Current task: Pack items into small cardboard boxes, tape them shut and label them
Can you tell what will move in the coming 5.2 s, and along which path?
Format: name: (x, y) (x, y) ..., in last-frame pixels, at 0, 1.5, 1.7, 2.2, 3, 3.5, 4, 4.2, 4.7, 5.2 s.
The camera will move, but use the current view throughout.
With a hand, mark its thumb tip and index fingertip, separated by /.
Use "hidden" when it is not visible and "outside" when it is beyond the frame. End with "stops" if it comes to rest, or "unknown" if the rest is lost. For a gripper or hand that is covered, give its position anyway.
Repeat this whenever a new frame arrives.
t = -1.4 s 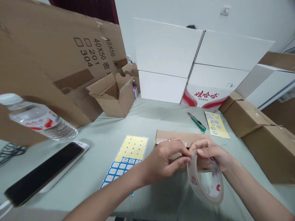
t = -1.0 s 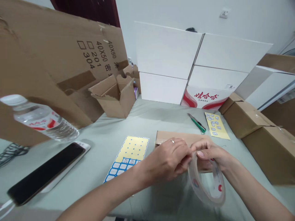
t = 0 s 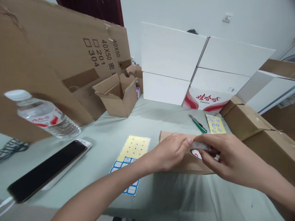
roll of clear tape: (204, 150) (208, 148) (208, 148) (208, 147) (202, 151) (213, 145) (216, 146) (219, 148) (217, 151) (224, 156)
green utility knife: (198, 124) (198, 124) (198, 124) (198, 124) (198, 124) (198, 124) (198, 124) (198, 124) (198, 124) (201, 118)
left hand: (191, 140)/(188, 151) (177, 142)/(177, 143) (177, 141)/(177, 142) (178, 139)/(176, 143) (172, 134)/(170, 137) (191, 176)/(189, 147) (182, 167)/(180, 143) (193, 176)/(191, 147) (203, 152)/(203, 141) (207, 151)/(210, 144)
right hand: (199, 151)/(199, 155) (217, 151)/(201, 148) (216, 150)/(200, 146) (216, 150)/(201, 147) (208, 149)/(198, 150) (226, 150)/(217, 139) (223, 146)/(212, 139) (221, 144)/(210, 139) (232, 131)/(214, 123) (202, 123)/(200, 120)

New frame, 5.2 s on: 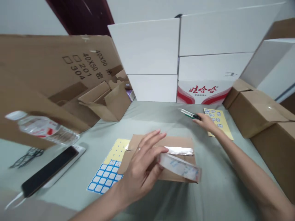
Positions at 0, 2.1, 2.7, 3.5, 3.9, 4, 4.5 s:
roll of clear tape: (179, 167) hidden (154, 125) stops
small cardboard box with taped top: (159, 157) (159, 157) (165, 165) (162, 176) (169, 162) (169, 161) (170, 164)
green utility knife: (191, 115) (182, 130) (185, 134) (192, 141) stops
right hand: (192, 120)/(192, 117) (188, 135)/(188, 130) (200, 161)/(199, 145) (202, 205)/(203, 196) (190, 205)/(192, 202) stops

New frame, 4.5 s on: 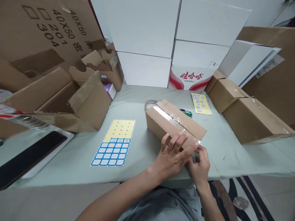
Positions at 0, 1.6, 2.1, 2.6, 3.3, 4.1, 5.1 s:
sheet of blue-bordered labels: (115, 142) (119, 142) (120, 144) (125, 150) (133, 154) (124, 135) (126, 137)
left hand: (190, 156)/(197, 143) (110, 142)/(114, 143) (112, 146)/(109, 138) (115, 151)/(126, 151) (137, 160)/(144, 156) (121, 132)/(110, 125) (178, 148)/(183, 135)

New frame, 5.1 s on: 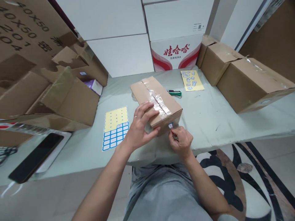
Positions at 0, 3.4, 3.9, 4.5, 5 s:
small cardboard box with taped top: (156, 106) (285, 114) (274, 114) (262, 115) (249, 113)
right hand: (171, 130)/(170, 133) (287, 138)/outside unknown

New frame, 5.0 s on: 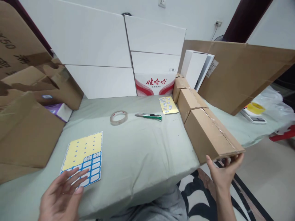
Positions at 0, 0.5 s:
left hand: (88, 186)/(69, 173) (92, 182)/(75, 169)
right hand: (206, 155)/(242, 149) (210, 150)/(245, 144)

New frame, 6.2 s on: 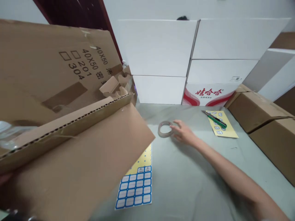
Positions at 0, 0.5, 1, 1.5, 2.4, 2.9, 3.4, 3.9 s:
roll of clear tape: (166, 129) (194, 124) (196, 124) (194, 118) stops
small cardboard box with notched flaps: hidden hidden (207, 189) (200, 181) (200, 181) (200, 181) (200, 181) (202, 171)
purple tissue pack: hidden (117, 117) (117, 117) (113, 118) (176, 110) (198, 173) stops
right hand: (173, 133)/(170, 126) (194, 125)/(194, 120) (196, 131)/(194, 127) (196, 123)/(196, 118) (187, 181)/(214, 87) (224, 185)/(209, 141) (260, 159)/(251, 142) (224, 160)/(220, 142)

